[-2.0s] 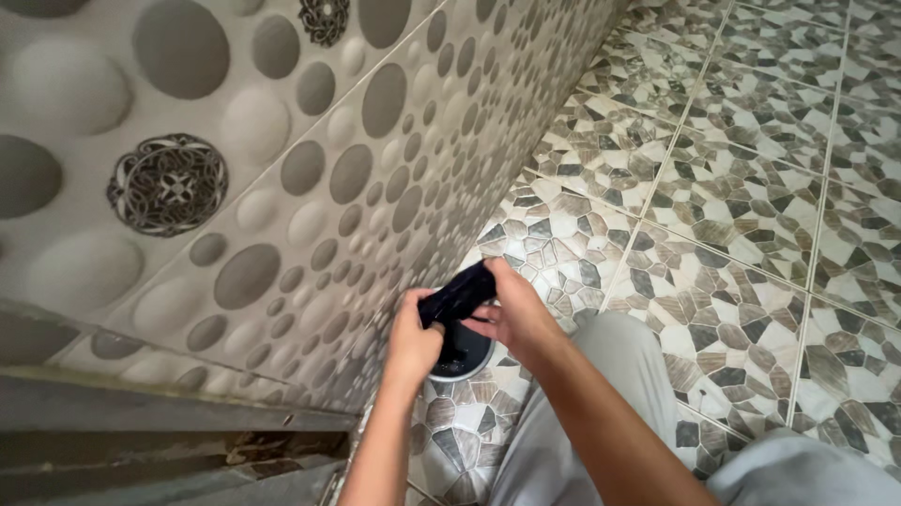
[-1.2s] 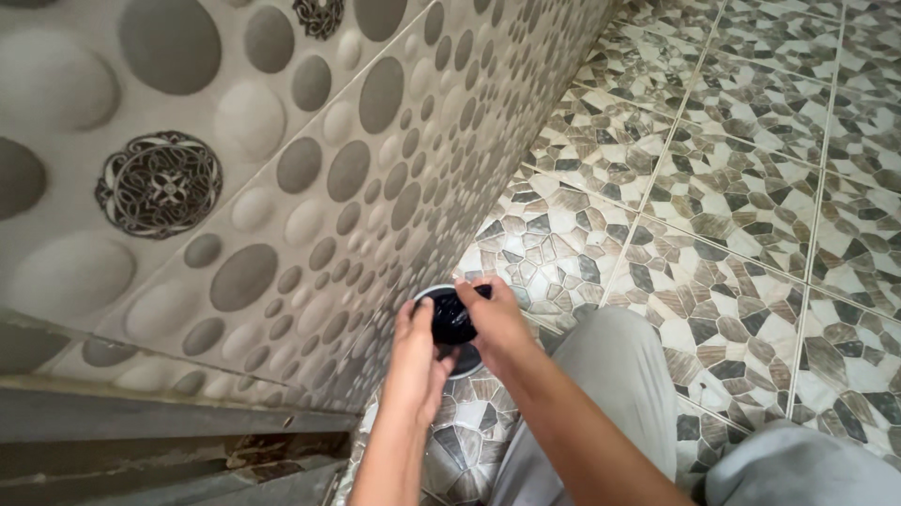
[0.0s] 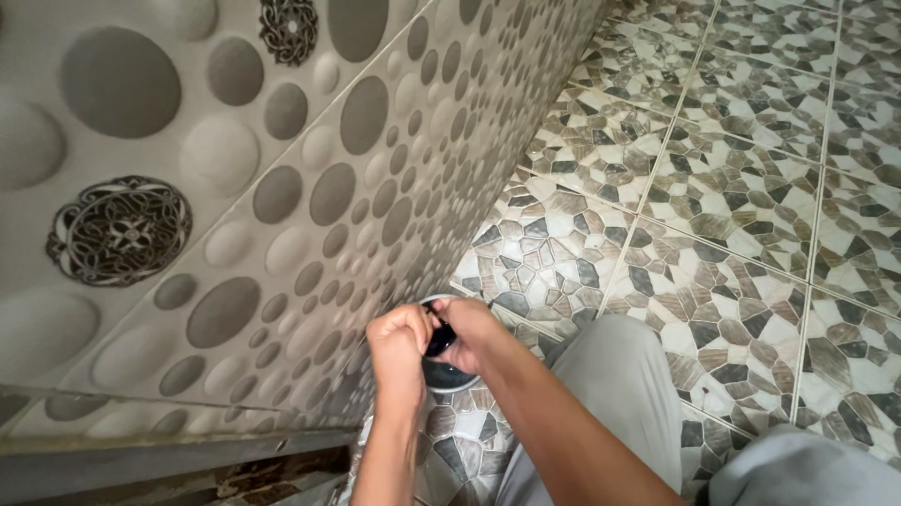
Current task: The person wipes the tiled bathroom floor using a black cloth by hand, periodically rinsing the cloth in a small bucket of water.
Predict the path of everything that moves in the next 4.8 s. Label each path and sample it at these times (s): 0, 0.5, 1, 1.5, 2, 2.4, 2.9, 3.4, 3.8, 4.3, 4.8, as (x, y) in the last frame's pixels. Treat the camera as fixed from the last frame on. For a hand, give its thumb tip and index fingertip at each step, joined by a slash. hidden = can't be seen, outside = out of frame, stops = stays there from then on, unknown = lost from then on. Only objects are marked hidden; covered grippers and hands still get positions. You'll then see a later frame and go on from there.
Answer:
black cloth: (439, 337) (446, 342) (459, 299) (606, 225) (709, 228) (724, 242) (750, 234) (717, 272) (729, 266) (871, 341) (872, 320)
left hand: (421, 339)/(421, 345) (429, 345)/(432, 352) (464, 295)/(461, 270) (598, 201)/(584, 207) (691, 197)/(669, 209) (651, 191)/(636, 203) (641, 207)/(625, 197) (675, 266)/(693, 244) (717, 267)/(733, 249) (876, 329)/(899, 323) (864, 321)/(881, 301)
right hand: (438, 303)/(429, 307) (436, 313)/(413, 319) (471, 272)/(462, 272) (623, 214)/(635, 216) (708, 235)/(740, 224) (791, 275)/(803, 260) (840, 250)/(834, 244) (765, 314)/(749, 287) (724, 270)/(735, 248) (875, 333)/(899, 324) (872, 323)/(888, 302)

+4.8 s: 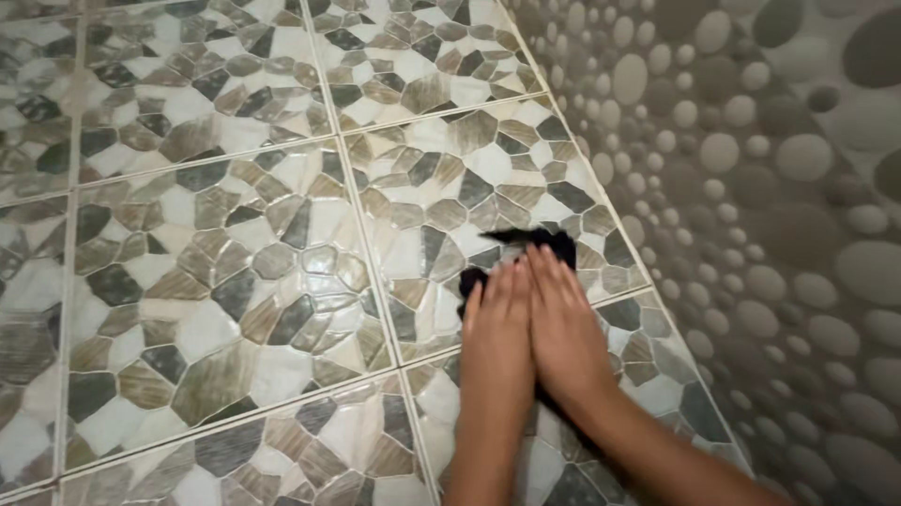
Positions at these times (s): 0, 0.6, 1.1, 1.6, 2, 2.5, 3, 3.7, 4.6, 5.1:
black cloth: (529, 302) (521, 231) (530, 312) (540, 232) (576, 294) (533, 200) (559, 243) (570, 264) (574, 265) (600, 312)
left hand: (522, 312)/(521, 263) (505, 218)/(502, 198) (518, 335)/(512, 287) (533, 238)/(516, 199) (571, 301)/(564, 256) (523, 183)/(516, 148) (552, 234)/(547, 199) (563, 253)/(555, 213) (570, 251)/(558, 214) (593, 309)/(571, 268)
right hand: (532, 304)/(528, 257) (508, 209)/(509, 188) (523, 321)/(532, 261) (524, 226)/(515, 184) (571, 288)/(603, 239) (527, 164)/(547, 128) (558, 224)/(585, 187) (562, 240)/(582, 199) (565, 247)/(582, 205) (599, 307)/(590, 257)

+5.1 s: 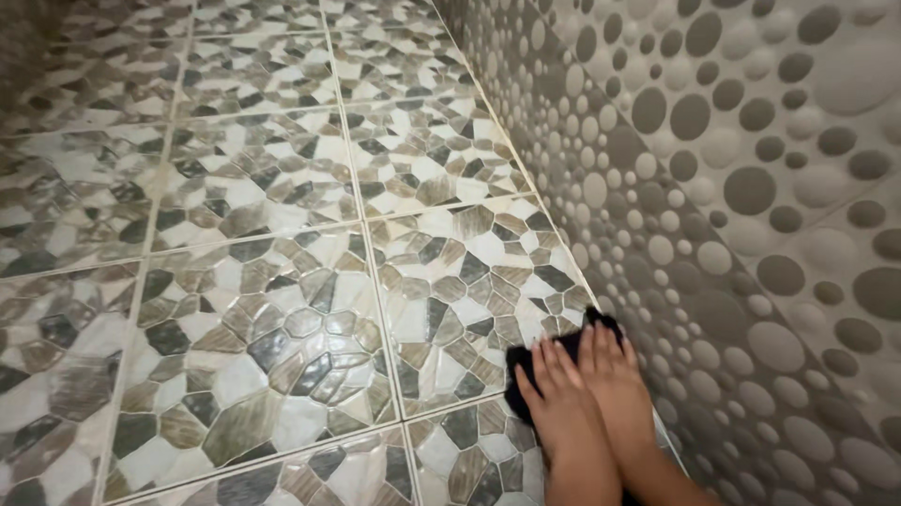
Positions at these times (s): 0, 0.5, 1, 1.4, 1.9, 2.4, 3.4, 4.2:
black cloth: (580, 387) (531, 282) (523, 259) (530, 318) (533, 351) (520, 272) (455, 316) (439, 281)
left hand: (575, 384)/(554, 345) (524, 261)/(508, 235) (517, 249)/(505, 224) (524, 313)/(512, 276) (527, 349)/(509, 306) (515, 254)/(502, 225) (456, 350)/(431, 293) (430, 284)/(414, 245)
right hand: (577, 382)/(569, 336) (517, 262)/(520, 229) (512, 243)/(517, 216) (524, 302)/(542, 267) (531, 335)/(547, 296) (518, 248)/(530, 220) (436, 309)/(453, 270) (433, 256)/(443, 227)

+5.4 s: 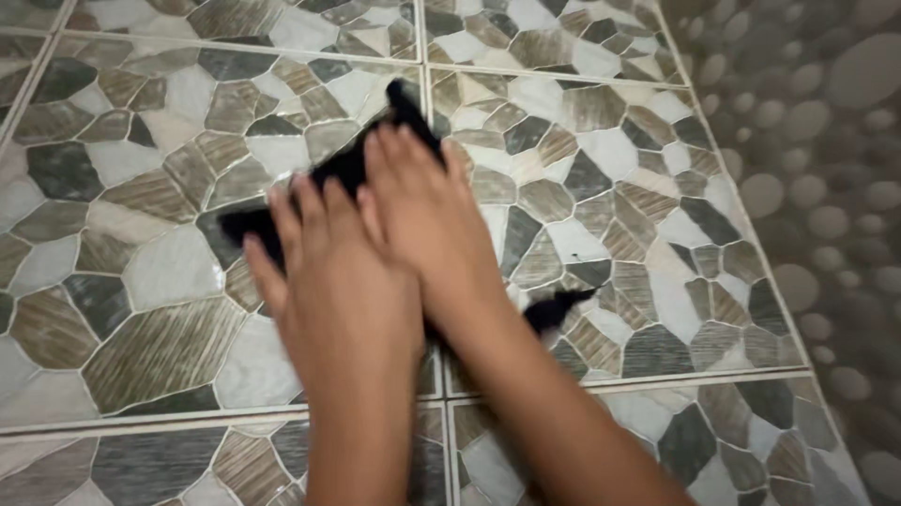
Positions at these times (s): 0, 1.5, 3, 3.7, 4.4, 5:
black cloth: (380, 225) (538, 251) (504, 234) (512, 290) (517, 274) (614, 224)
left hand: (368, 209)/(329, 185) (569, 234)/(542, 168) (525, 228)/(488, 164) (547, 311)/(491, 237) (520, 274)/(465, 220) (673, 229)/(678, 167)
right hand: (369, 196)/(381, 143) (609, 225)/(599, 199) (584, 246)/(564, 231) (603, 262)/(583, 264) (607, 259)/(596, 266) (722, 247)/(713, 215)

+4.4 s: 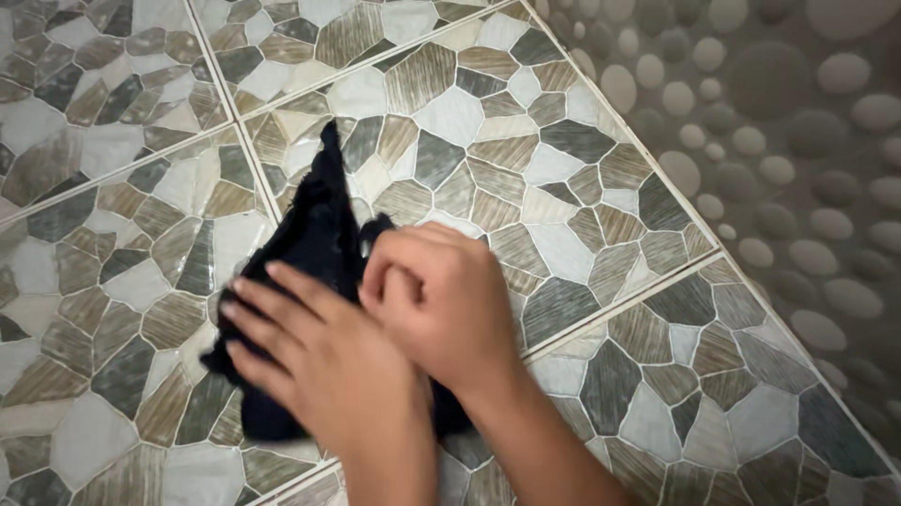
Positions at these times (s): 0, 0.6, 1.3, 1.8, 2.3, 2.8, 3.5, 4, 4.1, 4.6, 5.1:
black cloth: (324, 309) (452, 184) (381, 177) (510, 240) (366, 358) (459, 179) (447, 304) (281, 335) (231, 311) (54, 504) outside
left hand: (357, 290)/(268, 267) (511, 164)/(492, 92) (403, 90)/(346, 57) (583, 216)/(575, 146) (398, 309)/(327, 284) (511, 121)/(498, 63) (489, 310)/(513, 247) (358, 297)/(322, 243) (305, 287)/(274, 207) (119, 408)/(18, 349) (272, 474)/(253, 389)
right hand: (391, 264)/(381, 276) (504, 198)/(477, 169) (480, 208)/(451, 202) (594, 196)/(565, 202) (399, 263)/(373, 253) (548, 189)/(523, 186) (449, 276)/(429, 285) (255, 301)/(269, 277) (207, 275)/(214, 239) outside outside/(263, 504)

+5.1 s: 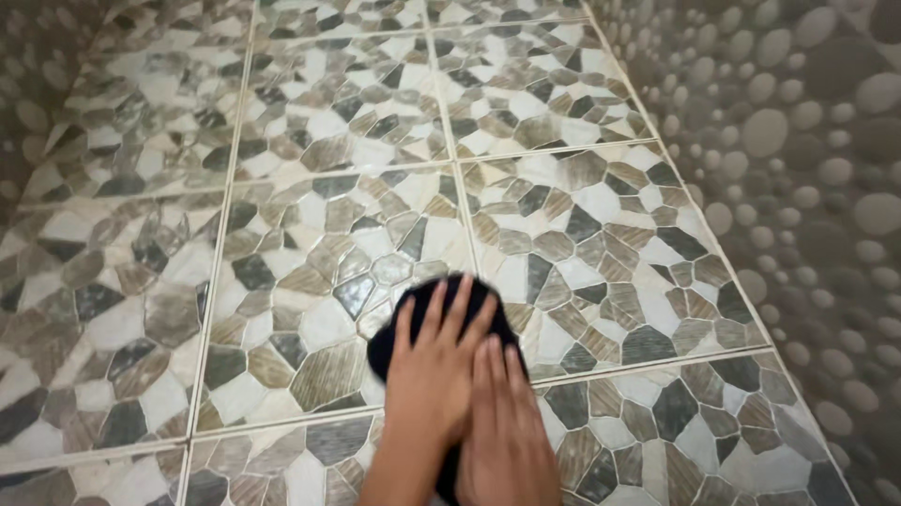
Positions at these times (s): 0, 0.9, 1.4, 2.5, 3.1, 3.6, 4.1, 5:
black cloth: (448, 365) (309, 383) (335, 410) (37, 375) outside (183, 401) (100, 308) (90, 415)
left hand: (488, 344)/(489, 295) (308, 342)/(273, 304) (353, 359)/(307, 319) (11, 308)/outside outside (178, 336)/(146, 290) (75, 252)/(43, 217) (103, 400)/outside
right hand: (473, 425)/(488, 353) (336, 406)/(311, 339) (387, 430)/(358, 366) (13, 398)/outside outside (175, 409)/(201, 345) (83, 312)/(95, 255) (124, 408)/(55, 392)

